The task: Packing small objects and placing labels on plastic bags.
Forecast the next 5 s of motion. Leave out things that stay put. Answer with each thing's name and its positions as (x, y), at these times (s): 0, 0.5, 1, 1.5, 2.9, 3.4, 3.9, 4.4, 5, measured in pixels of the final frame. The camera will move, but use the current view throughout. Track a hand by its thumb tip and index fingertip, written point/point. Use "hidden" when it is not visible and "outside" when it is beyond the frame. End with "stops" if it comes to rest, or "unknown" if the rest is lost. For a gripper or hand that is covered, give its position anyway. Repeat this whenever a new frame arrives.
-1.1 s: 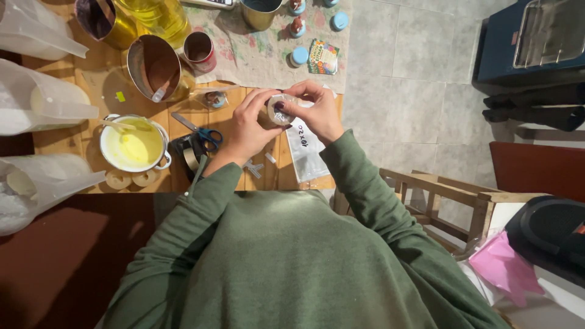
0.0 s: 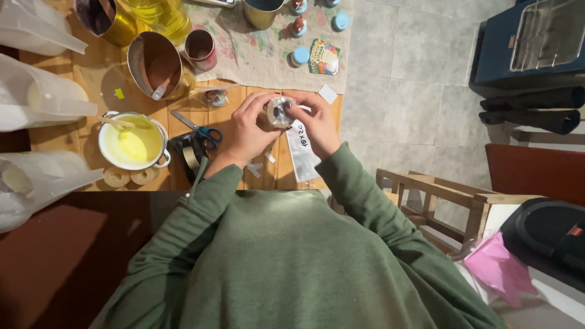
small object wrapped in clear plastic: (279, 111) (278, 113) (278, 114) (284, 124) stops
small white adhesive strip: hidden hidden hidden hidden (309, 173) (315, 206) (319, 239) stops
left hand: (287, 126)/(277, 96) (287, 124)/(274, 95) (287, 125)/(273, 97) (267, 133)/(253, 107) (302, 189)/(302, 175) (302, 215)/(312, 203) (311, 249)/(311, 241) (315, 249)/(315, 243) (316, 249)/(317, 242)
right hand: (289, 107)/(287, 97) (281, 104)/(283, 97) (287, 103)/(284, 97) (291, 166)/(282, 159) (316, 176)/(318, 166) (324, 215)/(341, 222) (322, 233)/(335, 245) stops

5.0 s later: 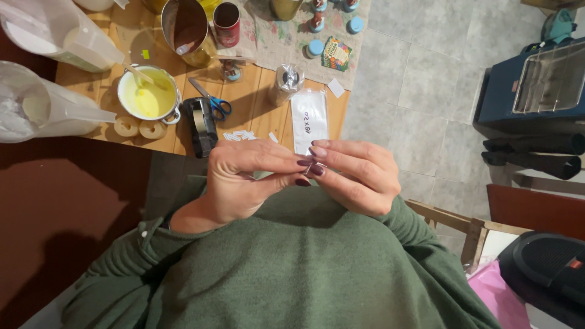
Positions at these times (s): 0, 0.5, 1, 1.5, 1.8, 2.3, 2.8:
small white adhesive strip: (309, 167) (308, 167) (308, 170) (323, 195) (322, 199) stops
left hand: (301, 179)/(303, 166) (301, 180)/(301, 166) (300, 180)/(298, 169) (308, 199)/(308, 188) stops
right hand: (313, 165)/(320, 166) (313, 167)/(318, 166) (312, 166)/(324, 166) (326, 186)/(334, 186) stops

